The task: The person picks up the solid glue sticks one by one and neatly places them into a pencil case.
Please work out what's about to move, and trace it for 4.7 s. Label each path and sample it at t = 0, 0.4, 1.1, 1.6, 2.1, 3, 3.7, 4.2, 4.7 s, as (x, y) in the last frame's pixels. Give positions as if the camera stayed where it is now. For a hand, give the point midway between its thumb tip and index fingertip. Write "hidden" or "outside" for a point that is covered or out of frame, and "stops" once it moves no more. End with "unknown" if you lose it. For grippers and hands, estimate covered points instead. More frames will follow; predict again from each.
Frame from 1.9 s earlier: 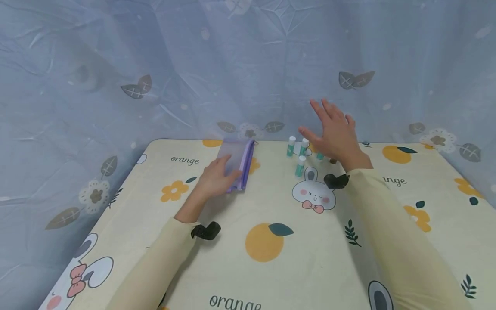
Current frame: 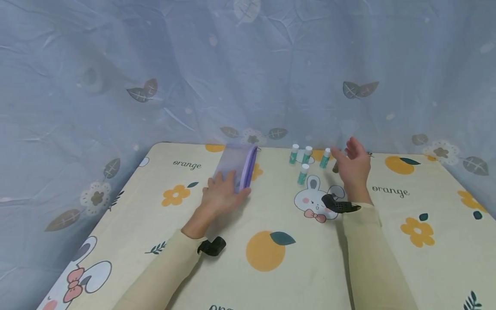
dark brown glue stick with pale cap: (337, 165) (337, 165) (339, 162) (340, 161) (341, 161) (345, 156) (346, 145) (345, 142) (338, 139)
right hand: (343, 142) (341, 149) (340, 159) (340, 159) (340, 159) (344, 151) (346, 140) (345, 137) (338, 133)

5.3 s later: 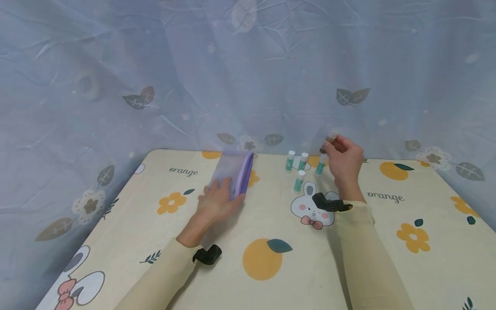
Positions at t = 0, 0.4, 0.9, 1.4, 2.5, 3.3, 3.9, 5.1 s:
dark brown glue stick with pale cap: (328, 144) (316, 143) (301, 144) (287, 142) (269, 146) (262, 148) (258, 154) (255, 163)
right hand: (327, 137) (315, 137) (300, 139) (284, 139) (266, 142) (259, 144) (255, 149) (253, 160)

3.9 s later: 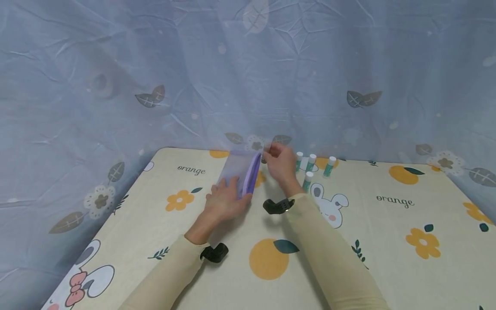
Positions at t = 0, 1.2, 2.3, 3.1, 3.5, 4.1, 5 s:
dark brown glue stick with pale cap: (266, 154) (263, 163) (260, 165) (257, 167) (254, 167) (244, 164) (244, 164)
right hand: (263, 149) (260, 160) (258, 162) (257, 163) (254, 164) (254, 165) (259, 160)

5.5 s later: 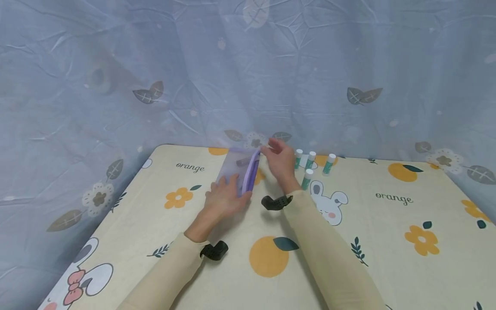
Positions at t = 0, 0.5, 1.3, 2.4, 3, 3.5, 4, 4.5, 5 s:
right hand: (265, 142) (264, 139) (270, 135) (310, 125) (334, 127) (342, 130) (336, 143) (331, 153) (328, 161)

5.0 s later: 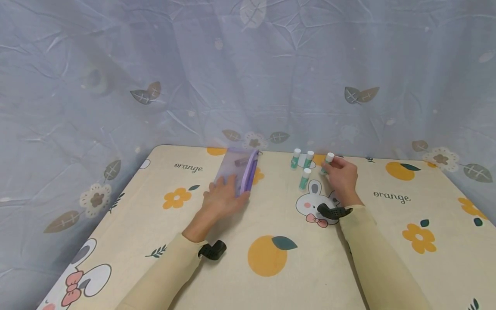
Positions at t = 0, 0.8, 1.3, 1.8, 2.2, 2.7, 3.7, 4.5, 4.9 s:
green glue stick with white cap: (327, 163) (327, 163) (327, 162) (329, 156) (330, 147) (328, 140) (323, 134) (308, 131) (298, 130)
right hand: (326, 160) (327, 161) (327, 160) (329, 155) (327, 146) (326, 139) (320, 133) (305, 131) (296, 130)

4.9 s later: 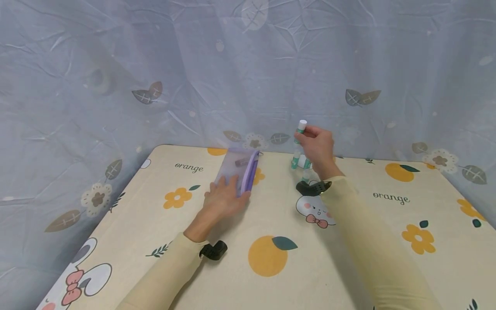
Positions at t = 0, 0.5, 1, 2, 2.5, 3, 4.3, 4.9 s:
green glue stick with white cap: (299, 131) (288, 132) (279, 134) (266, 136) (264, 141) (263, 149) (263, 158) (259, 162)
right hand: (297, 131) (285, 132) (277, 134) (264, 136) (262, 140) (261, 148) (261, 157) (257, 159)

